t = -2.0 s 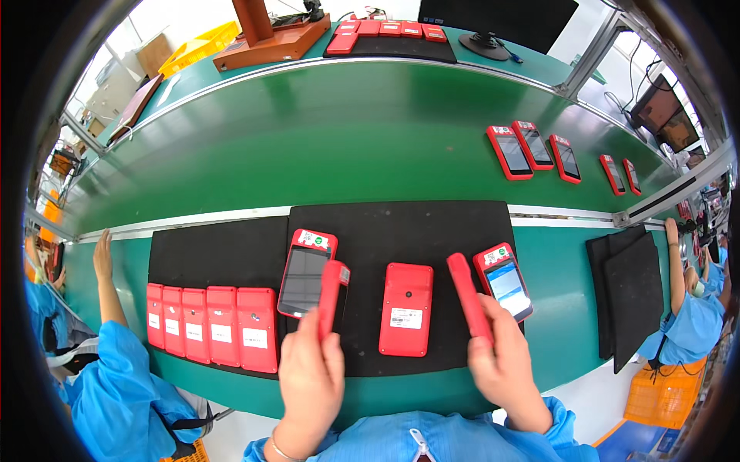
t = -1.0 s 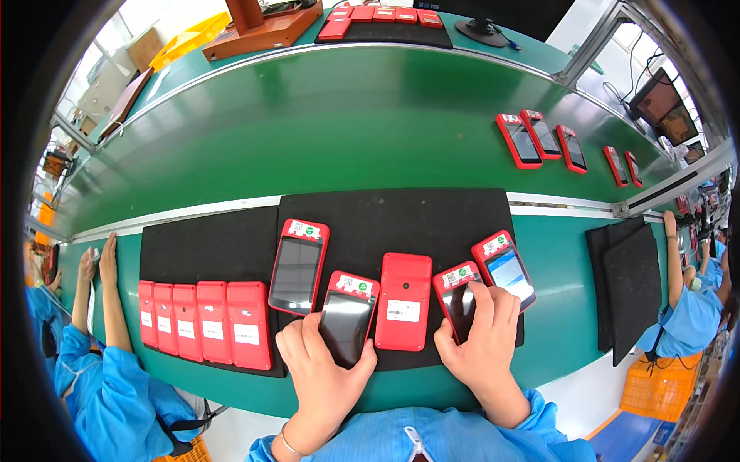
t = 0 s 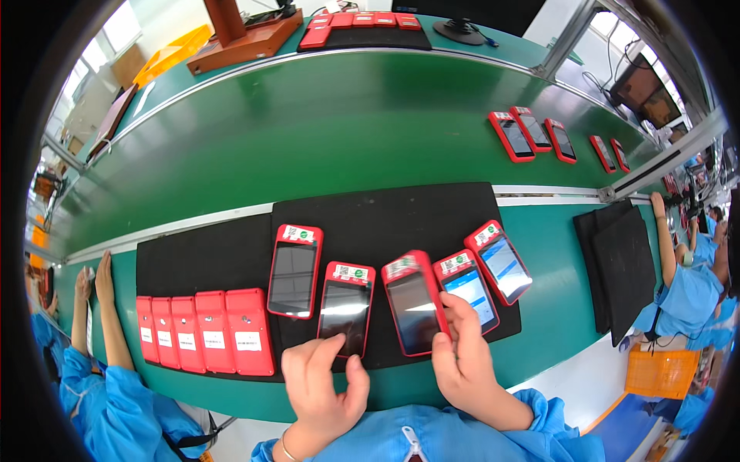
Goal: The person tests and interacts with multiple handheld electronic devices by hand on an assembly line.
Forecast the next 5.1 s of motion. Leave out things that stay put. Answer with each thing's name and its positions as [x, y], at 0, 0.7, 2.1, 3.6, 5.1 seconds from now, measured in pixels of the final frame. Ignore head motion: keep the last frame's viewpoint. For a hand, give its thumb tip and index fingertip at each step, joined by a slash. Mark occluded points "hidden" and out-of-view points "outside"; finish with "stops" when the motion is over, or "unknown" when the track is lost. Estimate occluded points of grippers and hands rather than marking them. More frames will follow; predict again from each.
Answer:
left hand: [345, 359]/[335, 336] [361, 354]/[315, 317] [378, 346]/[331, 311] [373, 354]/[327, 311] [377, 355]/[328, 312]
right hand: [424, 348]/[439, 300] [397, 325]/[419, 277] [404, 323]/[428, 267] [465, 357]/[451, 334] [464, 351]/[456, 327]

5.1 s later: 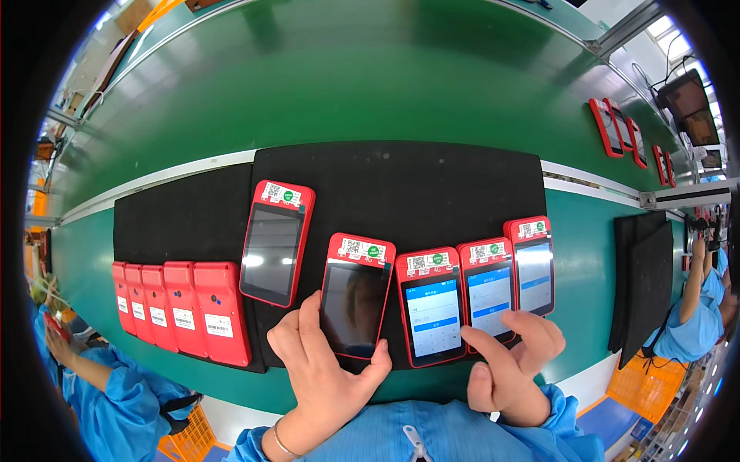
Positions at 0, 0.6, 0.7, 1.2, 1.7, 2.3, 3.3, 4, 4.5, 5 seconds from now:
red handheld payment terminal: [276, 244] [276, 244] [276, 244] [276, 244] [276, 244] [289, 259] [294, 293] stops
left hand: [370, 348]/[314, 296] [367, 347]/[312, 298] [367, 347]/[312, 298] [375, 353]/[314, 300] [377, 348]/[316, 297] [308, 286]/[266, 242] [313, 330]/[259, 285] [296, 334]/[255, 298] [417, 376]/[417, 352] [445, 370]/[442, 336]
right hand: [474, 366]/[470, 334] [462, 370]/[457, 343] [462, 371]/[458, 342] [465, 369]/[460, 339] [465, 364]/[460, 337] [478, 355]/[473, 339] [550, 298]/[557, 265] [530, 325]/[552, 286] [505, 356]/[498, 332] [508, 355]/[498, 331]

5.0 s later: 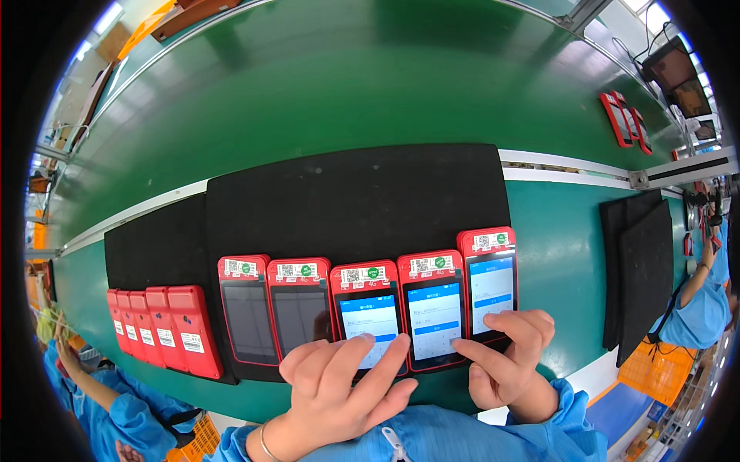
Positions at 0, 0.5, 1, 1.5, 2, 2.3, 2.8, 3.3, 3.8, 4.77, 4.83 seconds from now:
left hand: [404, 384]/[396, 350] [373, 394]/[367, 375] [372, 393]/[364, 376] [375, 396]/[358, 373] [374, 396]/[360, 371] [372, 396]/[362, 373] [369, 398]/[358, 376] [371, 397]/[359, 376] [368, 397]/[357, 375] [389, 392]/[364, 354] [391, 392]/[366, 353]
right hand: [475, 366]/[462, 342] [460, 380]/[446, 356] [455, 384]/[436, 365] [450, 382]/[431, 363] [450, 383]/[432, 362] [450, 384]/[432, 364] [449, 390]/[432, 370] [445, 392]/[433, 366] [445, 388]/[430, 367] [450, 379]/[447, 344] [450, 379]/[448, 343]

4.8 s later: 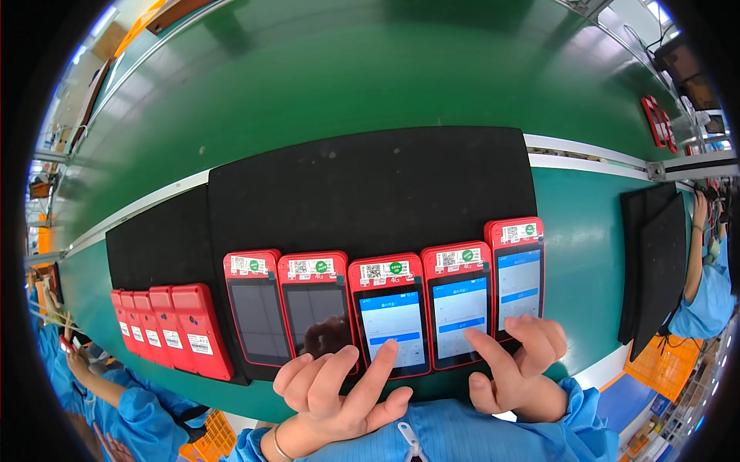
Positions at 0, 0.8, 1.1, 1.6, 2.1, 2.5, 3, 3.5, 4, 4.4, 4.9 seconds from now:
left hand: [411, 390]/[384, 350] [407, 388]/[382, 351] [406, 390]/[380, 351] [402, 389]/[374, 354] [400, 389]/[375, 354] [403, 387]/[380, 353] [396, 368]/[369, 329] [388, 374]/[358, 339] [383, 392]/[350, 356] [387, 395]/[357, 360] [389, 393]/[367, 361]
right hand: [471, 376]/[470, 339] [461, 390]/[451, 364] [465, 388]/[454, 361] [466, 384]/[455, 358] [476, 368]/[472, 332] [479, 368]/[475, 331] [483, 342]/[475, 306] [482, 342]/[473, 306] [502, 341]/[494, 303] [495, 340]/[487, 298] [535, 345]/[530, 318]

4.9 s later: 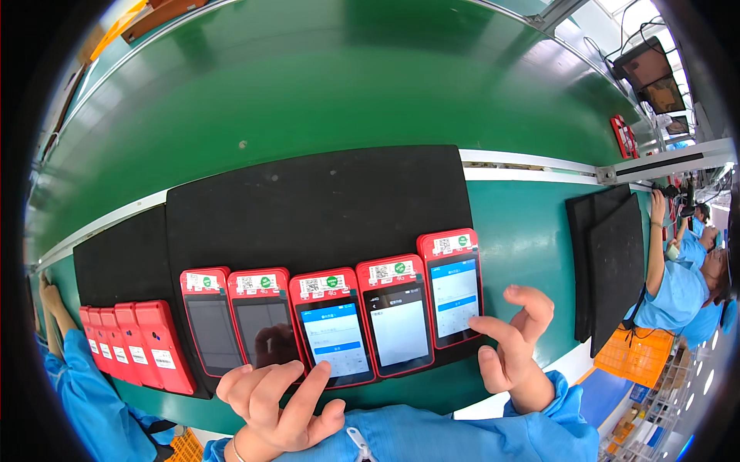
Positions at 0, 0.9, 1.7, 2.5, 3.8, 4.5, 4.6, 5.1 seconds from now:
left hand: [340, 401]/[317, 371] [337, 403]/[318, 378] [335, 404]/[314, 380] [338, 403]/[319, 381] [337, 406]/[322, 384] [337, 406]/[321, 384] [337, 405]/[322, 384] [382, 386]/[344, 335]
right hand: [480, 350]/[472, 324] [467, 328]/[455, 294] [493, 336]/[479, 317] [475, 354]/[458, 330] [470, 357]/[452, 335] [483, 337]/[466, 311] [484, 333]/[467, 311] [487, 319]/[478, 283]

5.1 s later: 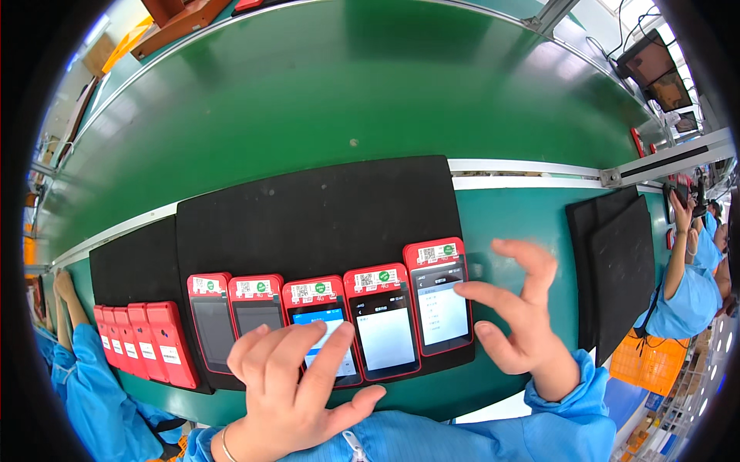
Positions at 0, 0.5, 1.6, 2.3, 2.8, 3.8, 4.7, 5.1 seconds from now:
left hand: [370, 389]/[330, 336] [393, 392]/[358, 275] [312, 340]/[318, 282] [333, 407]/[329, 392] [333, 406]/[326, 393] [333, 408]/[323, 395] unknown
right hand: [480, 327]/[469, 290] [478, 326]/[473, 260] [420, 257]/[399, 224] [361, 369]/[345, 343] [360, 397]/[337, 378] [353, 401]/[334, 381] [364, 395]/[341, 376] [379, 368]/[363, 340]

